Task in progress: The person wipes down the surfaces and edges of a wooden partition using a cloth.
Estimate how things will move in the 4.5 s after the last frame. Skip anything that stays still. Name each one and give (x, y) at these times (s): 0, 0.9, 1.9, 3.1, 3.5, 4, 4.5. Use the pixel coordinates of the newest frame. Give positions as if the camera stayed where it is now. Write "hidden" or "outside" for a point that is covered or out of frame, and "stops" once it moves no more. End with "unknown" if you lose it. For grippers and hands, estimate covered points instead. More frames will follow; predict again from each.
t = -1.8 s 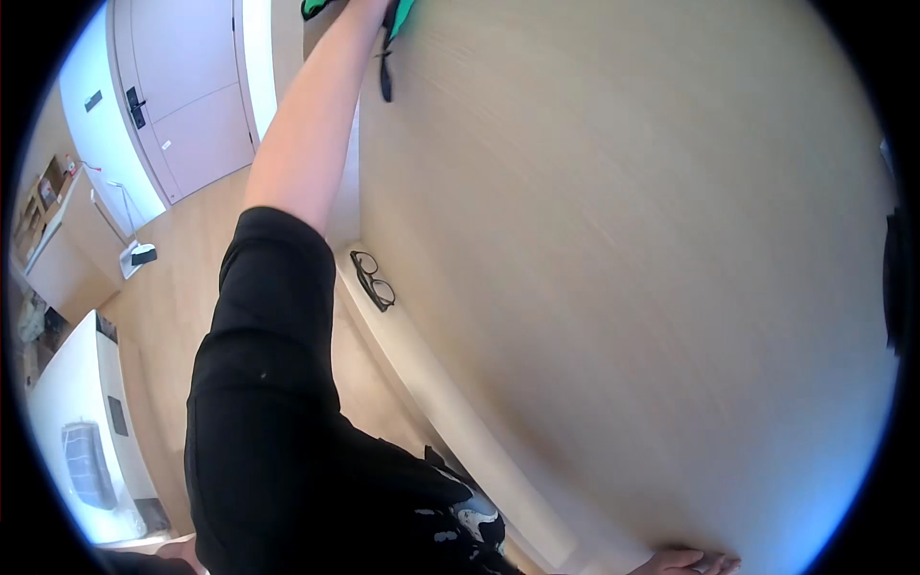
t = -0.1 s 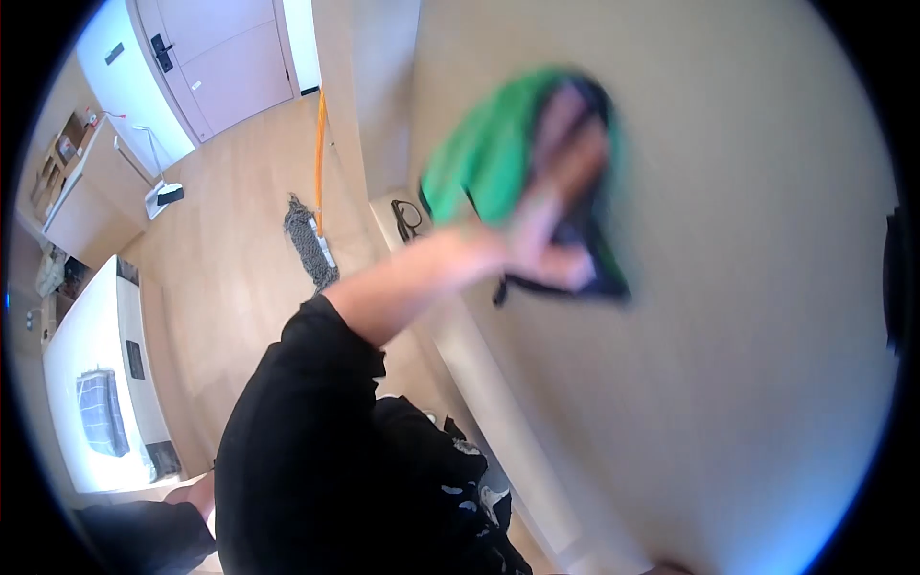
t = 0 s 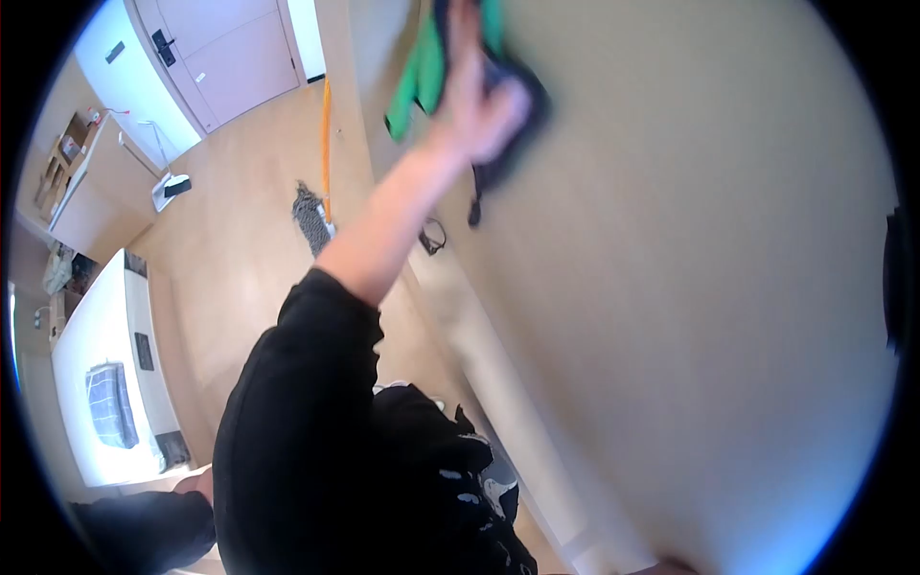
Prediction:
green and black cleaning cloth: hidden (439, 162) (715, 533) hidden hidden outside outside

